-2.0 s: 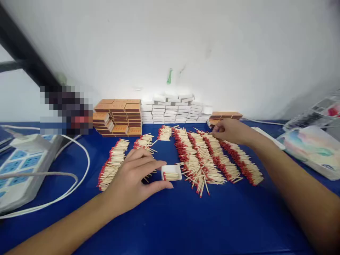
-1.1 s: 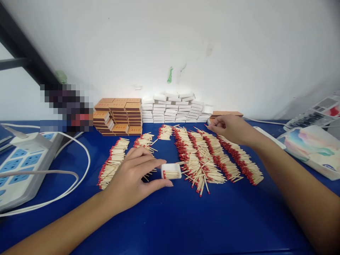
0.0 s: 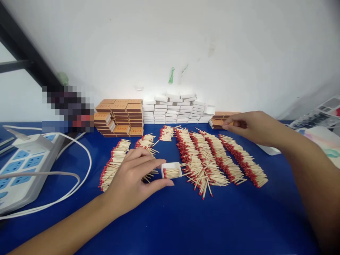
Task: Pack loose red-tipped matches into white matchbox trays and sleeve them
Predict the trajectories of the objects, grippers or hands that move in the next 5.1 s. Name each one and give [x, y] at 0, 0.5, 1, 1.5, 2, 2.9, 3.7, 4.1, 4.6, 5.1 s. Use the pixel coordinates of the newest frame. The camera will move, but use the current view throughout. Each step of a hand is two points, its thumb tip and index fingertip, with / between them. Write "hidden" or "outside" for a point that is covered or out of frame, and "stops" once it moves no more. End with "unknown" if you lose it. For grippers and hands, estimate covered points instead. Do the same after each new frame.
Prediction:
red-tipped match: hidden hidden [224, 135] [186, 155] [167, 170] hidden hidden hidden hidden hidden
right hand: [224, 128]/[225, 131] [229, 135]/[228, 138] [227, 136]/[229, 139] [186, 153]/[193, 157] [172, 171]/[178, 177] unknown

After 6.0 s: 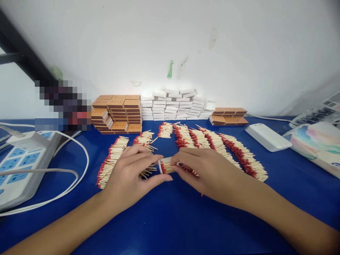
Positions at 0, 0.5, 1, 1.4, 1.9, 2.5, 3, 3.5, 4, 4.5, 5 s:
white matchbox tray: [167, 166] [167, 165] [168, 169] [171, 169] [170, 168] [170, 169] [171, 169] [170, 169] [171, 168] [171, 171] [173, 172]
red-tipped match: hidden hidden hidden hidden hidden [223, 131] [225, 131] [224, 130] [191, 152] [171, 170] hidden
left hand: [171, 177]/[164, 159] [170, 176]/[165, 159] [172, 181]/[167, 161] [171, 181]/[168, 161] [171, 180]/[168, 161] [171, 180]/[168, 161] [171, 181]/[168, 162] [170, 181]/[169, 162] [171, 181]/[167, 161] [172, 184]/[168, 163] [173, 186]/[170, 164]
right hand: [177, 167]/[174, 171] [175, 169]/[179, 174] [173, 169]/[173, 172] [201, 133]/[201, 136] [228, 133]/[229, 136] [226, 133]/[229, 136] [228, 133]/[230, 135] [227, 132]/[230, 134] [194, 149]/[199, 155] [180, 173]/[184, 179] [223, 123]/[229, 130]

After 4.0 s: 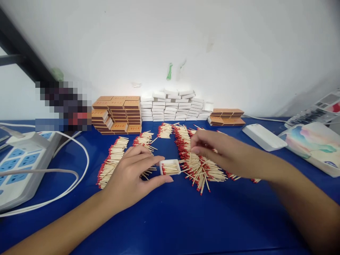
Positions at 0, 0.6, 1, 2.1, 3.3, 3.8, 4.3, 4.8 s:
red-tipped match: [190, 152] [171, 170] hidden hidden hidden hidden hidden hidden
red-tipped match: hidden hidden [223, 133] [215, 127] hidden hidden hidden hidden
right hand: [193, 149]/[197, 154] [179, 173]/[183, 178] [221, 124]/[226, 131] [214, 129]/[220, 132] [220, 126]/[224, 130] [227, 136]/[229, 140] stops

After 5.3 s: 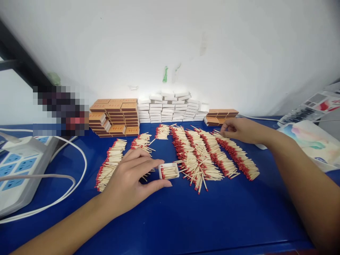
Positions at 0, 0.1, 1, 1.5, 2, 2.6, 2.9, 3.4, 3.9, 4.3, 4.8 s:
red-tipped match: [218, 132] [218, 130] [170, 162] hidden hidden hidden hidden hidden hidden hidden hidden
red-tipped match: hidden hidden hidden hidden hidden hidden [219, 134] [215, 132] [216, 132] [216, 131] [167, 165]
right hand: [222, 134]/[225, 136] [220, 133]/[224, 135] [179, 163]/[178, 166] [225, 131]/[226, 133] [226, 135]/[227, 137] [224, 135]/[225, 137] [221, 134]/[224, 136] [218, 132]/[221, 136] unknown

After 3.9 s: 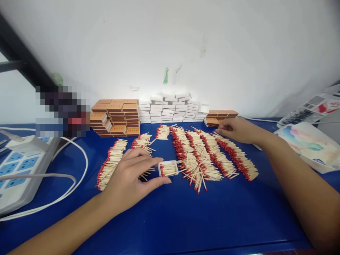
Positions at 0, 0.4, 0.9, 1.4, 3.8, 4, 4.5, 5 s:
red-tipped match: [215, 132] [216, 132] [167, 164] hidden hidden hidden hidden hidden
red-tipped match: hidden hidden hidden hidden hidden [197, 137] [169, 164] hidden

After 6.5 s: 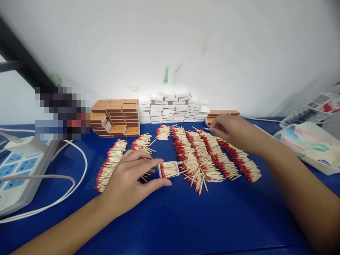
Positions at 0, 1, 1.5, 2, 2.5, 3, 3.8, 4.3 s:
red-tipped match: hidden hidden hidden hidden [217, 134] [204, 143] [169, 165] hidden
right hand: [211, 131]/[215, 134] [202, 135]/[201, 139] [225, 135]/[224, 137] [222, 136]/[223, 138] [221, 136]/[224, 138] unknown

